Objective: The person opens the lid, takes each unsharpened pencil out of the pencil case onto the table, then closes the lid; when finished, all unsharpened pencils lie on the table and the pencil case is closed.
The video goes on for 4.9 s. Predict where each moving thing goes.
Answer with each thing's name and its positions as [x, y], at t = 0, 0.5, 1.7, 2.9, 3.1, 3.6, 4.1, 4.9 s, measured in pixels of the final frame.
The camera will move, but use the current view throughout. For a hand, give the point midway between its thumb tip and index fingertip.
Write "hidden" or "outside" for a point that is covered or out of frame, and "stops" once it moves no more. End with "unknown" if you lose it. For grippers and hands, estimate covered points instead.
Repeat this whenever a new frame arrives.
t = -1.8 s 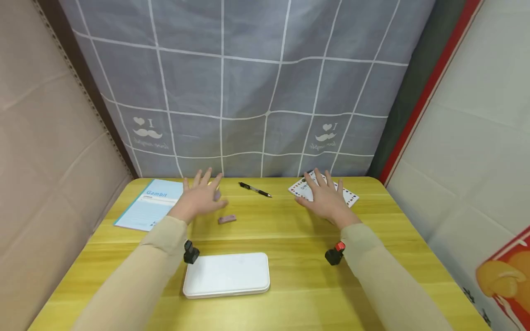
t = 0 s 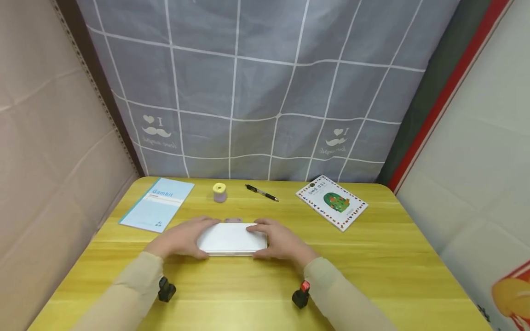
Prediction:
yellow pencil: hidden hidden hidden hidden hidden [232, 237] [232, 237] [299, 215]
left hand: [214, 240] [207, 240] [203, 240] stops
right hand: [248, 245] [248, 246] [250, 231] [261, 212] [250, 231] [247, 240] [247, 240] [313, 216]

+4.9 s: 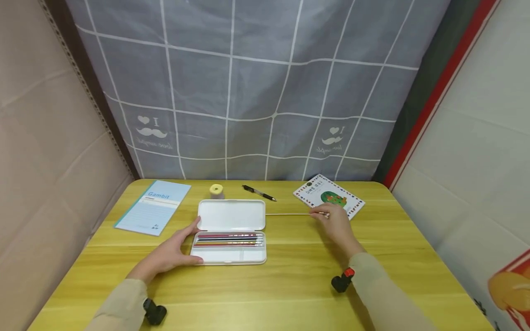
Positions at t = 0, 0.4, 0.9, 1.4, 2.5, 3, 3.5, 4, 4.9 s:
yellow pencil: [226, 243] [226, 243] [226, 243] [226, 243] [226, 243] [229, 242] [232, 238] [273, 217] [299, 229]
right hand: [310, 215] [312, 222] [312, 225] [308, 212] [250, 240] [248, 242] [254, 234] [291, 216] [318, 229]

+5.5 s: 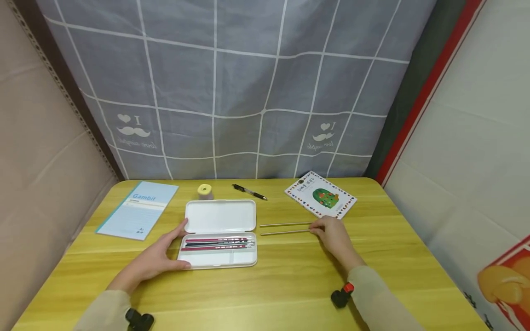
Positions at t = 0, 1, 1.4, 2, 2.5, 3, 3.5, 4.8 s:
dark striped pencil: hidden hidden hidden hidden hidden [216, 244] [223, 238] [290, 242]
right hand: [311, 230] [309, 221] [297, 212] [249, 233] [239, 244] [238, 245] [247, 238] [311, 234]

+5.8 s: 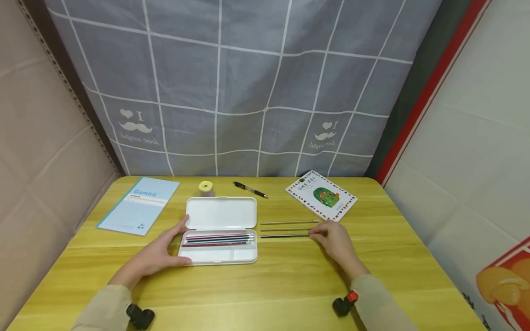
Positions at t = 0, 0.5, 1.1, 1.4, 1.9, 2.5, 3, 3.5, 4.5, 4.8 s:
right hand: [311, 236] [311, 236] [312, 223] [300, 215] [259, 225] [238, 238] [237, 238] [236, 239] stops

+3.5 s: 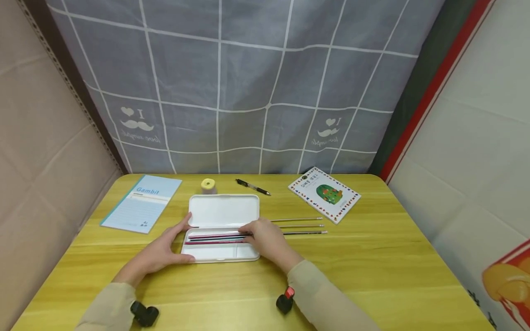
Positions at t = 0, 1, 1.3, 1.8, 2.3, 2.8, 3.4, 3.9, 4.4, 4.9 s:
teal striped pencil: hidden [223, 239] [223, 241] [224, 240] [224, 239] [226, 234] [246, 227] [276, 230] [299, 234] [298, 239]
right hand: [239, 237] [238, 239] [239, 241] [240, 241] [239, 238] [243, 234] [265, 228] [296, 231] [315, 237] [316, 241]

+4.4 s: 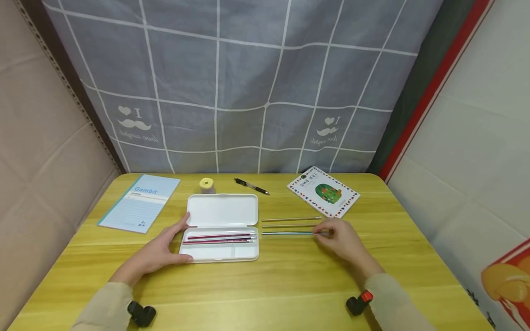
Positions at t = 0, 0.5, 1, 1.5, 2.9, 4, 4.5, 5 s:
red striped pencil: [222, 236] [222, 236] [222, 236] [222, 236] [222, 236] [223, 236] [228, 232] [257, 227]
right hand: [314, 237] [314, 241] [314, 241] [315, 241] [249, 227] [239, 240] [246, 234] [276, 228]

